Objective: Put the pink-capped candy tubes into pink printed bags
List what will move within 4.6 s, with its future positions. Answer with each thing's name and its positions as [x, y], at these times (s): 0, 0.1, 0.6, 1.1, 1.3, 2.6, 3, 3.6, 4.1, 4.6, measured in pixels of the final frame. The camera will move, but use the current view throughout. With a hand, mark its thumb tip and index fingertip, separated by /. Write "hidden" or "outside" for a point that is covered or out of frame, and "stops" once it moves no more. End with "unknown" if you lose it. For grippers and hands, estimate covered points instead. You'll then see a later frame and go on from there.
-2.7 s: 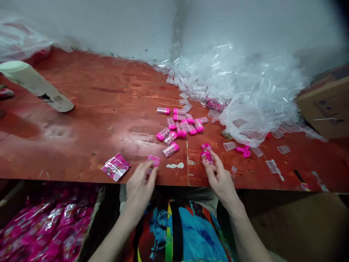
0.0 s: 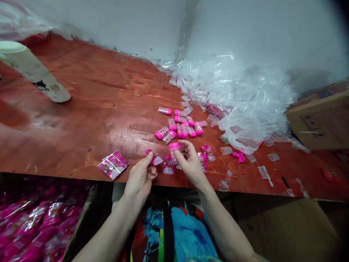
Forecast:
pink printed bag: [154, 157] [155, 155] [162, 155] [174, 145] [184, 143] hidden [192, 149] stops
pink printed bag: [168, 166] [168, 166] [168, 166] [168, 166] [168, 166] [168, 166] [168, 166] [168, 169] [168, 152] [181, 143]
pink-capped candy tube: [174, 151] [169, 166] [168, 169] [174, 158] [179, 156] hidden hidden hidden hidden hidden
pink-capped candy tube: [169, 137] [169, 137] [169, 137] [169, 137] [169, 137] [168, 134] [187, 136] [189, 154] [192, 147] [193, 137]
stack of pink printed bags: [113, 164] [113, 164] [113, 164] [113, 164] [113, 164] [131, 149] [155, 142] [151, 145] stops
left hand: [156, 153]/[154, 159] [157, 152]/[155, 158] [162, 156]/[161, 168] [172, 153]/[173, 162] [179, 152]/[178, 163] [138, 158]/[138, 147] [158, 152]/[160, 146] [165, 176]/[172, 171] [167, 154]/[170, 150] [181, 142]/[177, 143]
right hand: [174, 151]/[176, 143] [171, 161]/[174, 152] [170, 169]/[174, 160] [174, 164]/[176, 153] [182, 157]/[178, 149] [165, 140]/[164, 139] [191, 143]/[190, 132] [188, 161]/[187, 154] [189, 148]/[189, 146] [188, 142]/[191, 134]

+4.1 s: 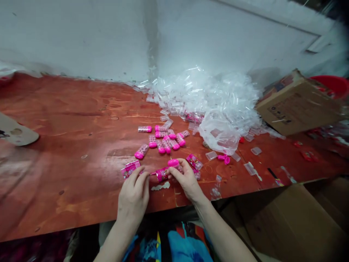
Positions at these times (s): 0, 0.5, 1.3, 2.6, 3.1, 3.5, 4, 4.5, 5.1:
pink printed bag: [151, 175] [164, 161] [165, 165] [164, 158] [165, 163] [165, 162] [165, 163] [168, 165] [173, 170]
pink-capped candy tube: [174, 164] [174, 154] [173, 156] [172, 168] [176, 171] [176, 171] [176, 175] [176, 175] hidden
left hand: [149, 178]/[152, 173] [162, 161]/[161, 162] [166, 163]/[165, 166] [163, 158]/[165, 171] [175, 167]/[174, 179] [173, 167]/[178, 179] [172, 166]/[174, 174] [174, 170]/[175, 182] [178, 172]/[178, 172]
right hand: [171, 167]/[172, 163] [169, 160]/[171, 150] [168, 160]/[170, 153] [170, 170]/[170, 162] [172, 176]/[171, 159] [177, 174]/[174, 161] [173, 179]/[174, 165] [175, 178]/[177, 162] [174, 181]/[174, 168]

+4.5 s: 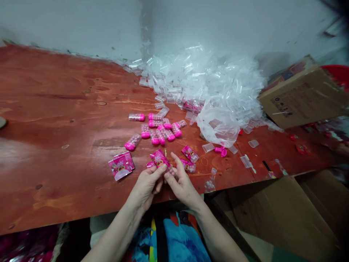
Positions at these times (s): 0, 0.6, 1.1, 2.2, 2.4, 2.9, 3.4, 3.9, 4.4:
pink printed bag: [160, 159] [166, 164] [194, 152] stops
pink printed bag: hidden hidden hidden hidden hidden [123, 173] [131, 167] [131, 173] [96, 175]
left hand: [167, 165]/[167, 178] [170, 167]/[171, 167] [148, 171]/[148, 167] [120, 180]/[124, 171] [122, 182]/[126, 173] [115, 173]/[118, 176] [128, 171]/[128, 176] [131, 172]/[130, 184] [98, 170]/[92, 182]
right hand: [167, 174]/[170, 156] [167, 176]/[167, 162] [170, 170]/[167, 157] [123, 169]/[124, 163] [123, 166]/[122, 158] [132, 166]/[129, 156] [137, 165]/[136, 151] [139, 171]/[131, 161] [131, 145]/[123, 144]

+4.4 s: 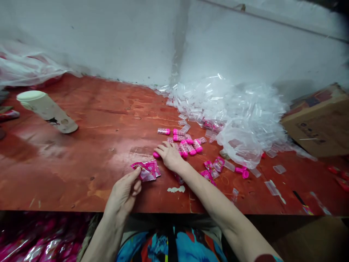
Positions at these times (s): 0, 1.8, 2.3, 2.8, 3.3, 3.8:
pink printed bag: [143, 172] [157, 182] [161, 181] [165, 180] [170, 180] [206, 163]
left hand: [144, 168]/[137, 178] [163, 188]/[164, 194] unknown

